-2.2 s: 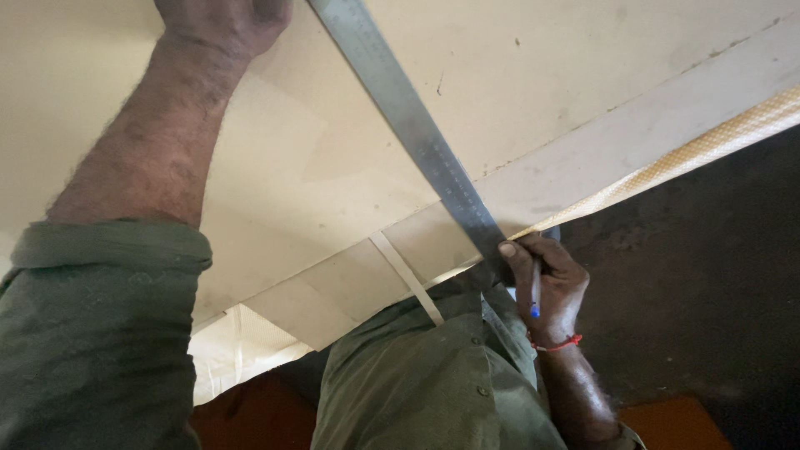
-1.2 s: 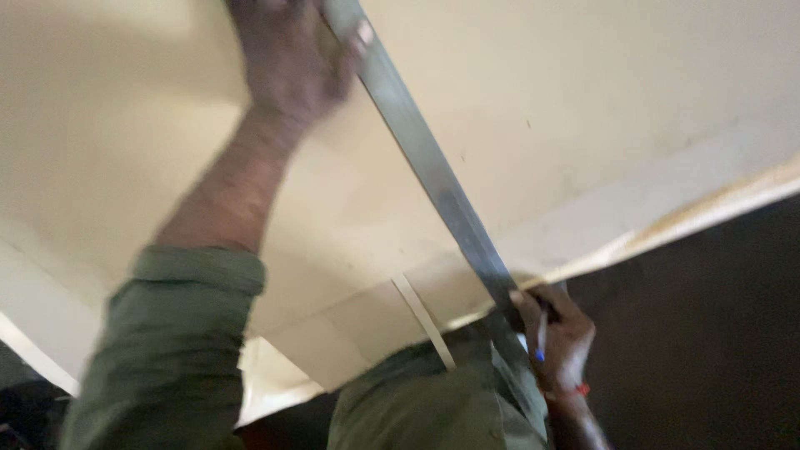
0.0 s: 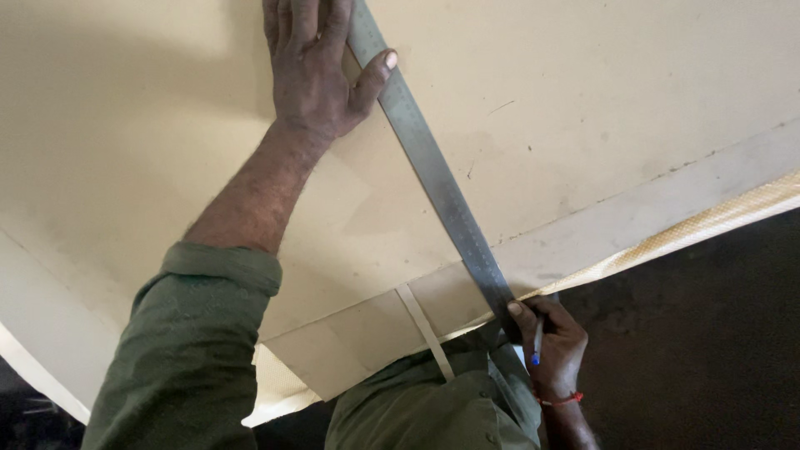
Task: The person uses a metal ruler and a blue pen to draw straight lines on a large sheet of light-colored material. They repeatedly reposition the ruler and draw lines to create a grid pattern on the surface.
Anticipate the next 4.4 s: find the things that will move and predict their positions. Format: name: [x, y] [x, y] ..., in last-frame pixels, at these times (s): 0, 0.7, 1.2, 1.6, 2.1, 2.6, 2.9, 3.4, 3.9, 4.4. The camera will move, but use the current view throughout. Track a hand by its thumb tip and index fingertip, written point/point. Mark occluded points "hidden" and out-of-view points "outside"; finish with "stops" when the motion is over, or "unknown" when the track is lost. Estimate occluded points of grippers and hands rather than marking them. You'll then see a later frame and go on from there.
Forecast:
long metal ruler: [422, 156] [450, 186] [447, 172] [456, 195] [455, 205] [465, 243] [535, 260] [779, 152] outside outside
blue ballpoint pen: [538, 337] [594, 155] outside [469, 38] [609, 335] [654, 426] [769, 375] outside outside outside
left hand: [384, 61]/outside [406, 96]/outside [406, 90]/outside [414, 97]/outside [398, 91]/[363, 39] [405, 186]/[326, 119] [424, 239]/[368, 217] [514, 200]/[458, 187] [592, 60]/[499, 92] [557, 32]/[489, 81]
right hand: [516, 305]/[520, 303] [549, 134]/[551, 126] outside [414, 37]/[412, 29] [577, 317]/[580, 291] [618, 404]/[631, 386] [737, 371]/[752, 355] outside outside outside

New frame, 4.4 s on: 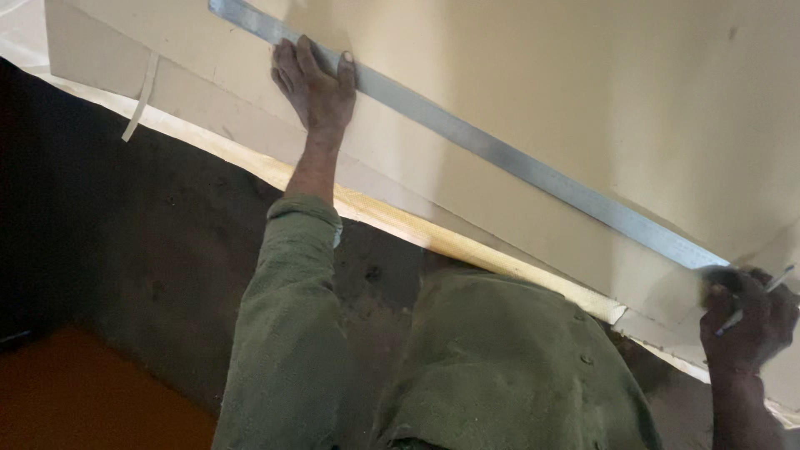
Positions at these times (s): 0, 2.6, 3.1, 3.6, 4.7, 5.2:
long metal ruler: [481, 144] [534, 196] [530, 195] [513, 175] [451, 124] [451, 127]
blue ballpoint pen: [755, 300] [683, 281] [685, 280] [676, 276] [707, 269] [693, 263]
right hand: [723, 293]/[731, 289] [654, 260]/[662, 268] [659, 262]/[663, 267] [662, 261]/[662, 257] [691, 240]/[678, 235] [691, 256]/[677, 252]

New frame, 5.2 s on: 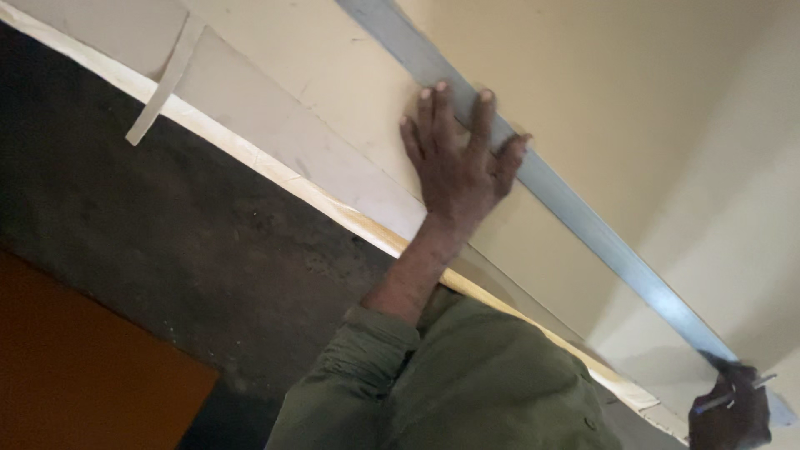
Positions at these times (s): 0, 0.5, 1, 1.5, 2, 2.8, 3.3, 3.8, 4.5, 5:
long metal ruler: [554, 195] [563, 212] [591, 222] [572, 201] [542, 165] [596, 233] [613, 260] [616, 254] [582, 238] [612, 263]
blue ballpoint pen: [734, 392] [717, 389] [731, 347] [623, 190] outside [723, 347] [628, 315] [669, 306] [758, 402] [753, 410]
left hand: [526, 140]/[486, 89] [504, 166]/[441, 79] [529, 156]/[443, 64] [552, 172]/[470, 97] [551, 181]/[476, 101] [532, 162]/[479, 80] [512, 157]/[506, 151] [603, 300]/[624, 276] [596, 320]/[629, 290] [595, 317]/[622, 290]
right hand: [733, 383]/[722, 377] [713, 374]/[716, 371] [718, 317]/[726, 299] [586, 178]/[590, 164] outside [691, 322]/[692, 314] [625, 313]/[631, 300] [652, 294]/[665, 274] [738, 386]/[739, 376] [737, 396]/[759, 394]

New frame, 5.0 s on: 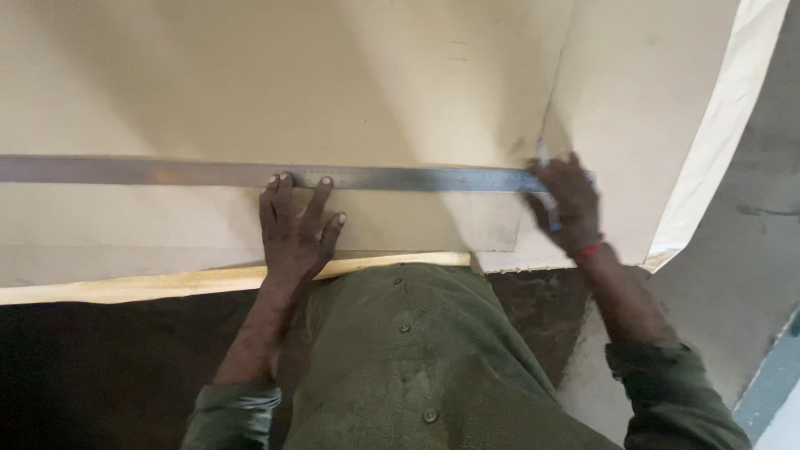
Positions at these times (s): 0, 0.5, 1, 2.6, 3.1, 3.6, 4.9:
long metal ruler: [256, 174] [256, 131] [287, 80] [206, 62] [186, 61] [247, 72] [282, 98]
blue ballpoint pen: [548, 188] [534, 159] [489, 108] hidden hidden hidden [493, 102]
left hand: [338, 218]/[322, 184] [179, 134]/[116, 104] [125, 57]/[73, 41] [114, 43]/[46, 33] [118, 45]/[50, 30] [125, 48]/[55, 36] [80, 97]/[111, 119]
right hand: [529, 187]/[535, 171] [517, 153]/[519, 143] [474, 99]/[470, 92] unknown

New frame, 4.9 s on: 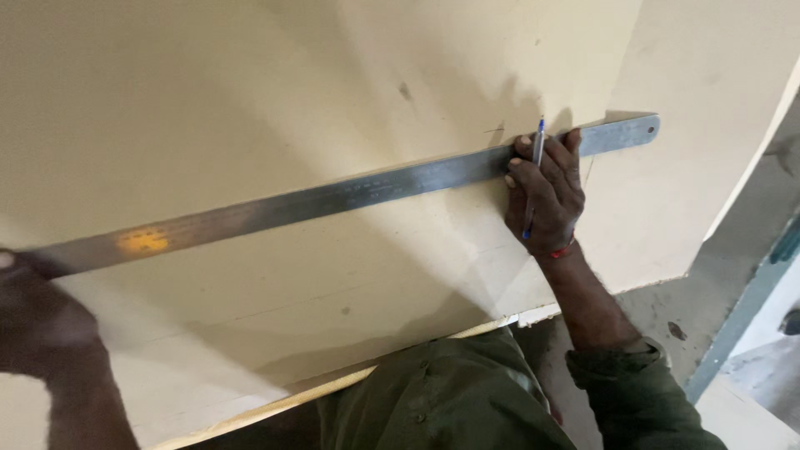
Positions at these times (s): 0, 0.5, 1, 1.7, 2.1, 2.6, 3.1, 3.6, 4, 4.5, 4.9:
long metal ruler: [281, 210] [240, 205] [167, 203] [124, 213] [59, 226] [48, 216] [194, 187] [261, 185] [279, 187] [293, 173] [273, 182]
blue ballpoint pen: [535, 175] [543, 135] [388, 141] [126, 150] outside outside [443, 141] [431, 179] [423, 182] [262, 126] [593, 104]
left hand: [14, 272]/[59, 267] [18, 214]/outside [60, 216]/outside [95, 208]/outside [88, 205]/outside [98, 207]/outside [108, 192]/outside [55, 214]/outside [404, 191]/[375, 157] [408, 207]/[373, 157] [411, 210]/[377, 159]

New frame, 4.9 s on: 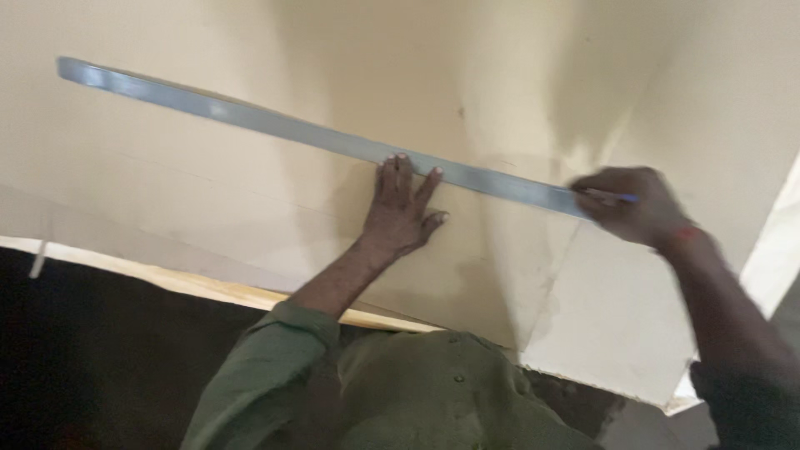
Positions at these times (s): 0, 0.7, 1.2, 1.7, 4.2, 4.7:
long metal ruler: [369, 150] [341, 159] [370, 144] [371, 151] [230, 95] [235, 95]
blue ballpoint pen: [602, 195] [551, 240] [542, 212] [543, 224] hidden hidden
left hand: [443, 219]/[435, 169] [328, 159]/[283, 135] [245, 96]/[227, 91] [238, 113]/[234, 110] [227, 86]/[195, 69] [228, 87]/[197, 71]
right hand: [578, 199]/[570, 187] [540, 228]/[541, 222] [532, 203]/[530, 199] [536, 211]/[533, 213] unknown

